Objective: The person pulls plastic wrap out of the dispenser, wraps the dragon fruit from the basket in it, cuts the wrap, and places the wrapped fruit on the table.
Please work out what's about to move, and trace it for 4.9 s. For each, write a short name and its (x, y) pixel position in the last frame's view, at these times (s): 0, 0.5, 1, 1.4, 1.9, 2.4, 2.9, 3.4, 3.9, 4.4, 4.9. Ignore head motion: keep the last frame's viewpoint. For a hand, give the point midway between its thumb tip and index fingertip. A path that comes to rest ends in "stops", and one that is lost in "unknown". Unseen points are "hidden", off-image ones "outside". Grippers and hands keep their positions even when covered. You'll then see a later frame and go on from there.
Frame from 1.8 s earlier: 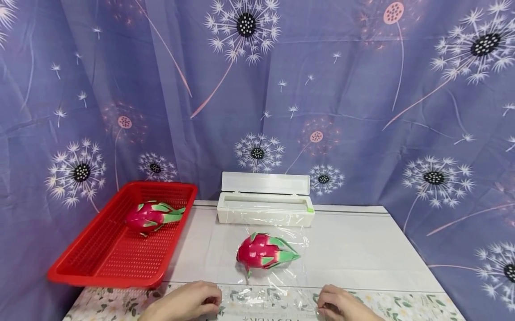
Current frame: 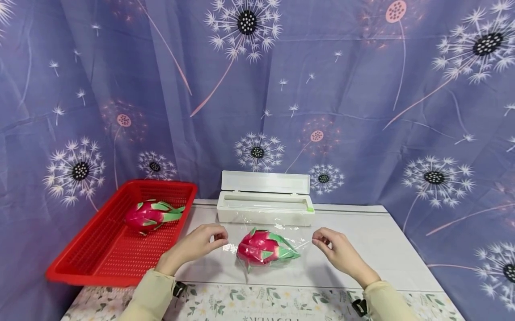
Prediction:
pink and green dragon fruit: (264, 248) (264, 248) (264, 248) (264, 248) (264, 248) (264, 248) (264, 248) (263, 244) (264, 241) (264, 237) (265, 234)
clear plastic wrap sheet: (269, 245) (268, 243) (267, 241) (268, 242) (267, 242) (267, 243) (265, 243) (265, 240) (265, 237) (265, 233) (266, 231)
left hand: (229, 244) (225, 241) (227, 235) (231, 235) (240, 238) (242, 239) (245, 245) (260, 257) (262, 245) (264, 238) (265, 231)
right hand: (316, 243) (318, 241) (313, 236) (310, 236) (303, 238) (308, 233) (292, 253) (273, 257) (273, 250) (273, 243) (275, 238)

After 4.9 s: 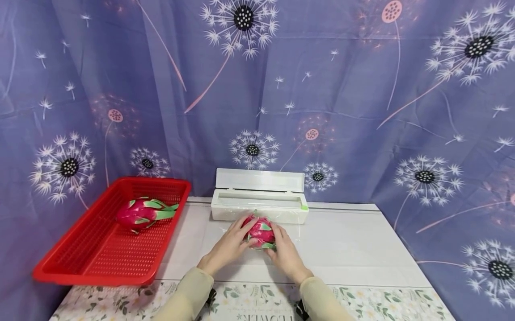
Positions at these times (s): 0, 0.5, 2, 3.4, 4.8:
left hand: (259, 229) (259, 226) (259, 216) (258, 216) (252, 219)
right hand: (269, 237) (269, 233) (265, 226) (265, 225) (281, 226)

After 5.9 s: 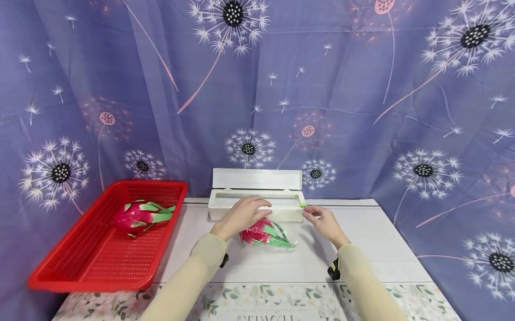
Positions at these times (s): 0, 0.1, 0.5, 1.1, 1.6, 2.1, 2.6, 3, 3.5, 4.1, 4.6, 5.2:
left hand: (274, 209) (276, 209) (286, 206) (296, 205) (300, 205) (304, 203) (304, 204) (302, 205) (300, 206) (298, 206) (298, 205) (294, 205)
right hand: (306, 211) (307, 210) (311, 206) (309, 202) (307, 200) (305, 200) (306, 201) (307, 202) (301, 203) stops

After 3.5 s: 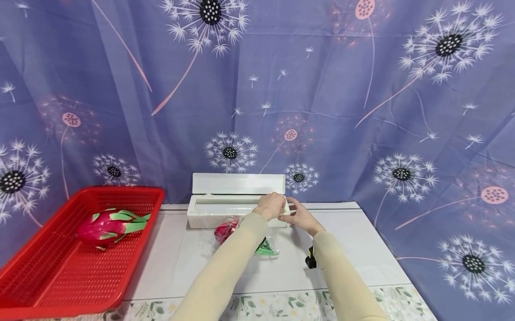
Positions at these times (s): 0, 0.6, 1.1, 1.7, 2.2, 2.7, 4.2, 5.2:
small green cutter slider: (282, 211) (281, 212) (280, 212) (277, 212) (275, 212) (270, 211) (267, 212) (263, 211)
left hand: (284, 210) (282, 210) (281, 210) (277, 210) (275, 209) (270, 211) (270, 212) (263, 210)
right hand: (285, 208) (284, 209) (284, 209) (284, 210) (285, 209) (285, 210) (282, 220) (284, 222)

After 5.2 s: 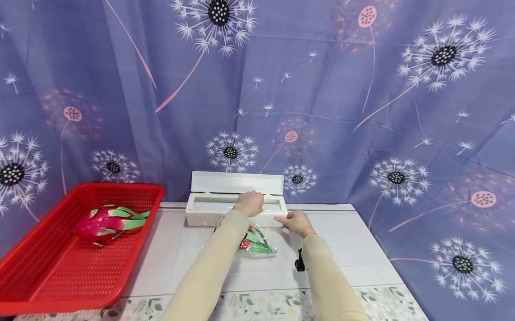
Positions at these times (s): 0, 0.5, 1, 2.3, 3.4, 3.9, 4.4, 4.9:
small green cutter slider: (262, 210) (245, 210) (242, 210) (226, 210) (218, 210) (212, 210) (195, 210) (191, 209)
left hand: (262, 210) (244, 209) (242, 212) (228, 211) (217, 210) (213, 210) (195, 209) (192, 209)

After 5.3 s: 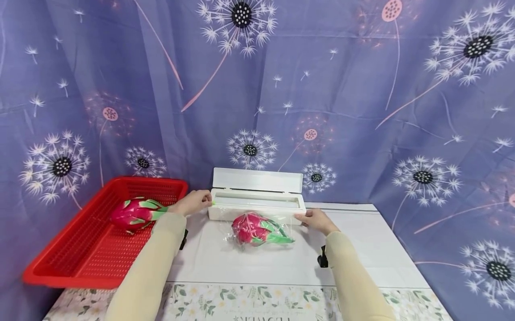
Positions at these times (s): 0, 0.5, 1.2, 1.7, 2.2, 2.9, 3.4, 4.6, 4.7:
left hand: (213, 203) (210, 212) (224, 213) (230, 213) (232, 213) (237, 215) (241, 221) (235, 230) (235, 232)
right hand: (300, 219) (304, 216) (311, 213) (297, 214) (290, 215) (285, 218) (282, 221) (299, 228) (297, 230)

